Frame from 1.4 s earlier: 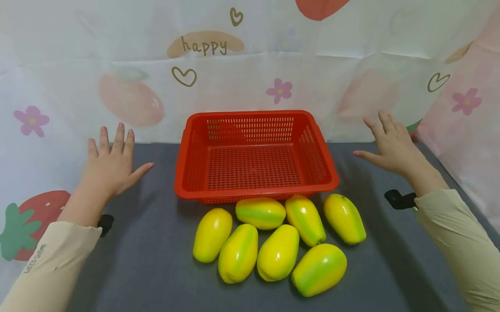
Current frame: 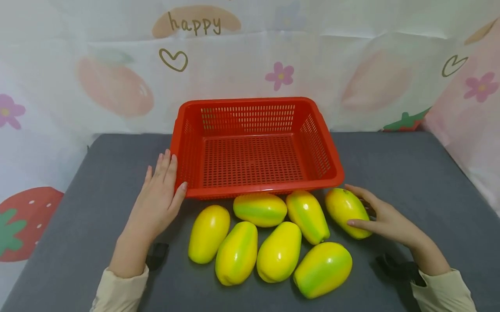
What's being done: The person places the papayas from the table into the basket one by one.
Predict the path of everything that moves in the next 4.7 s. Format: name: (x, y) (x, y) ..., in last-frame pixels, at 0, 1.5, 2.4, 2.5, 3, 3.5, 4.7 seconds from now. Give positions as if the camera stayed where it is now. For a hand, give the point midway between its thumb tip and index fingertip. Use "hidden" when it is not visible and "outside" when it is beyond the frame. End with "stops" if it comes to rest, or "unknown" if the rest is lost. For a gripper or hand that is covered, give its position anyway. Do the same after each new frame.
yellow-green papaya: (348, 212) (363, 186) (355, 158) (353, 157) (321, 153) (303, 152) (290, 166)
right hand: (337, 199) (353, 176) (345, 151) (343, 151) (313, 147) (295, 146) (280, 163)

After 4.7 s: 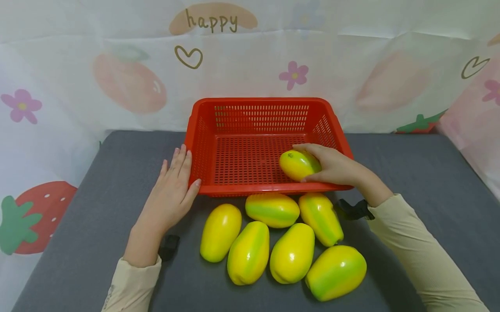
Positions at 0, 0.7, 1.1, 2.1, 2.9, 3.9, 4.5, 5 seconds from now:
right hand: (291, 164) (293, 163) (304, 164) (327, 217) (326, 249) (329, 263) (331, 259) (334, 256)

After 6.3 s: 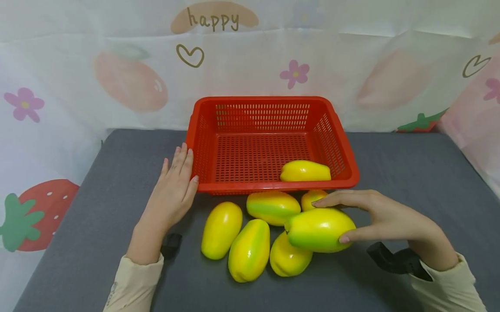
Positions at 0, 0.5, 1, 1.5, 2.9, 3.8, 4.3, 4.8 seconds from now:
yellow-green papaya: (320, 231) (304, 205) (290, 194) (279, 180) (257, 163) (254, 169) stops
right hand: (321, 219) (305, 197) (293, 184) (282, 173) (259, 158) (254, 166) stops

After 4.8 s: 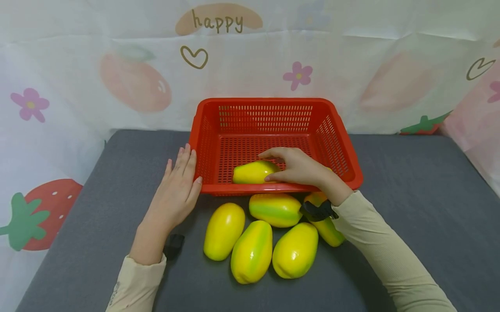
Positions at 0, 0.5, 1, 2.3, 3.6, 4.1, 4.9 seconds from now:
right hand: (258, 167) (265, 166) (282, 176) (325, 208) (324, 203) (321, 204) (317, 207)

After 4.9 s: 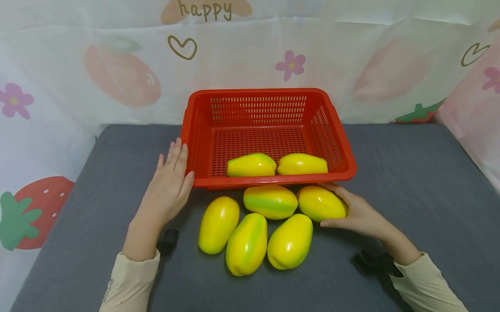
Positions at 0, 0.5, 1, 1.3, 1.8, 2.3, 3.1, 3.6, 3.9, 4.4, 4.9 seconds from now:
yellow-green papaya: (323, 205) (328, 204) (345, 206) (358, 202) (377, 193) (391, 174) (364, 138) (333, 131) (319, 130) (317, 129) (304, 112)
right hand: (312, 199) (317, 199) (331, 201) (343, 197) (359, 186) (373, 167) (348, 135) (321, 128) (308, 128) (305, 128) (292, 113)

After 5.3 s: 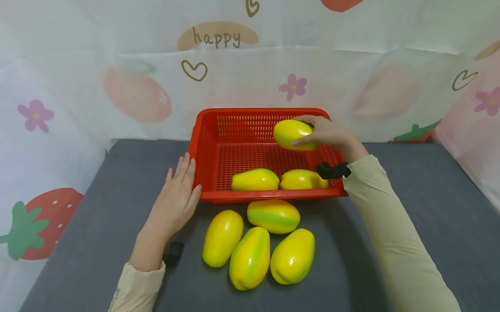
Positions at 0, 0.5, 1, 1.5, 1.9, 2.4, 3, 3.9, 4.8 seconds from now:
yellow-green papaya: (296, 135) (297, 154) (302, 158) stops
right hand: (285, 135) (286, 153) (287, 156) (289, 150) (293, 145) (300, 155) (307, 171) (307, 225) (301, 232)

